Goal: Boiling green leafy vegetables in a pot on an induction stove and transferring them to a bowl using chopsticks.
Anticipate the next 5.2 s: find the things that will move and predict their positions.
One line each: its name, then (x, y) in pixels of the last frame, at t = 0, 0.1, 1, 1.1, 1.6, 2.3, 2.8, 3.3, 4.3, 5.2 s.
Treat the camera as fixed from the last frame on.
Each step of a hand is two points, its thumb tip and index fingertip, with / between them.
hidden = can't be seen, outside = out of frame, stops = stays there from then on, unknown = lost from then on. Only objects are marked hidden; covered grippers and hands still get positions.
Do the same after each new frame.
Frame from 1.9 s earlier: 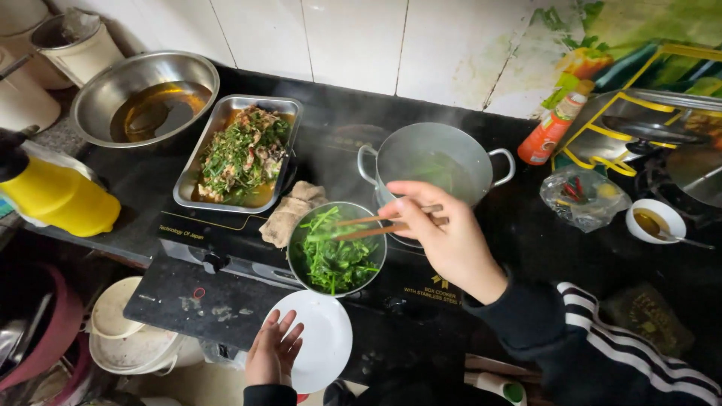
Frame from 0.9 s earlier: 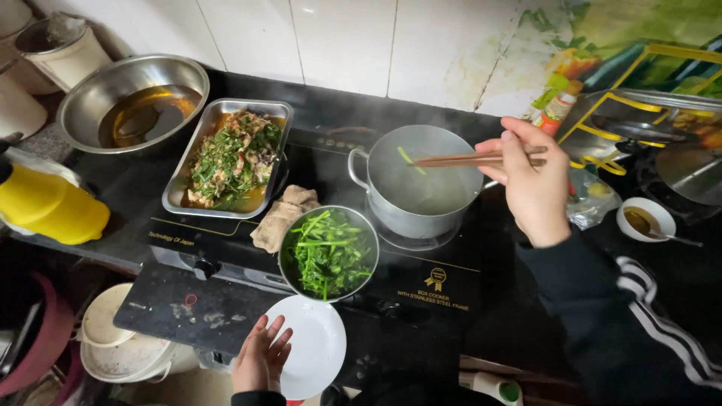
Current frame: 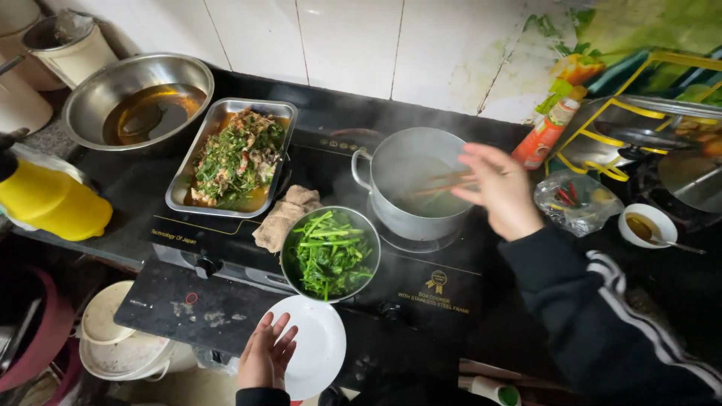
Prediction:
pair of wooden chopsticks: (451, 183) (451, 188) (417, 205) (380, 221) (458, 166) (496, 176) (382, 225) (476, 157) (473, 166) (478, 161)
small leafy green piece: hidden hidden (335, 205) (315, 224) hidden hidden hidden hidden hidden hidden
green vegetable stem: hidden hidden hidden hidden hidden (430, 186) (314, 236) hidden hidden hidden
right hand: (471, 157)/(464, 147) (453, 167)/(445, 158) (440, 187)/(433, 161) (395, 205)/(386, 183) (476, 148)/(464, 133) (520, 152)/(512, 141) (397, 203)/(385, 189) (501, 131)/(489, 122) (497, 145)/(486, 135) (496, 140)/(481, 128)

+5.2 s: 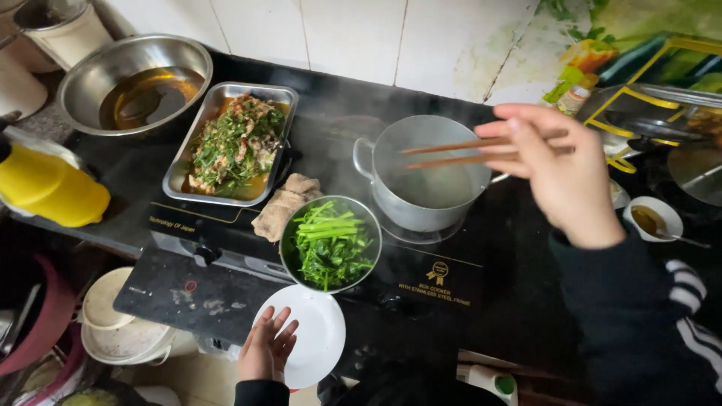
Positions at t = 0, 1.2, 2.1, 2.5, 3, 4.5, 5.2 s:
pair of wooden chopsticks: (485, 150) (436, 181) (499, 162) (430, 193) (496, 150) (424, 205) (488, 176)
curved green vegetable stem: hidden hidden (439, 154) (352, 193) hidden hidden hidden
left hand: (267, 319)/(273, 309) (276, 317)/(278, 310) (277, 314)/(281, 308) (280, 311)/(284, 305) stops
right hand: (505, 128)/(489, 115) (467, 151)/(448, 141) (513, 144)/(505, 130) (458, 177)/(445, 160) (521, 128)/(508, 119) (453, 181)/(437, 169) (502, 156)/(491, 146)

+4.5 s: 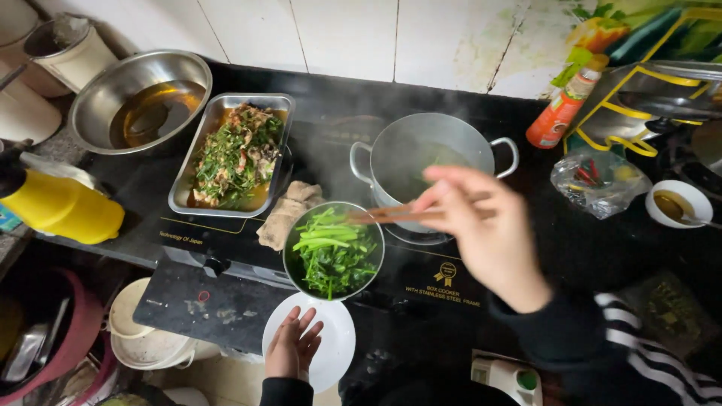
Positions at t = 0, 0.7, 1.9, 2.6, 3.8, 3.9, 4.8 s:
pair of wooden chopsticks: (417, 213) (490, 173) (434, 199) (484, 161) (496, 169) (495, 162) (450, 167)
short green vegetable stem: hidden hidden hidden hidden (459, 193) (443, 183) hidden
right hand: (445, 188)/(429, 176) (504, 152)/(492, 143) (461, 181)/(443, 168) (508, 136)/(497, 129) (509, 142)/(497, 139) (512, 135)/(499, 131) (461, 145)/(450, 140)

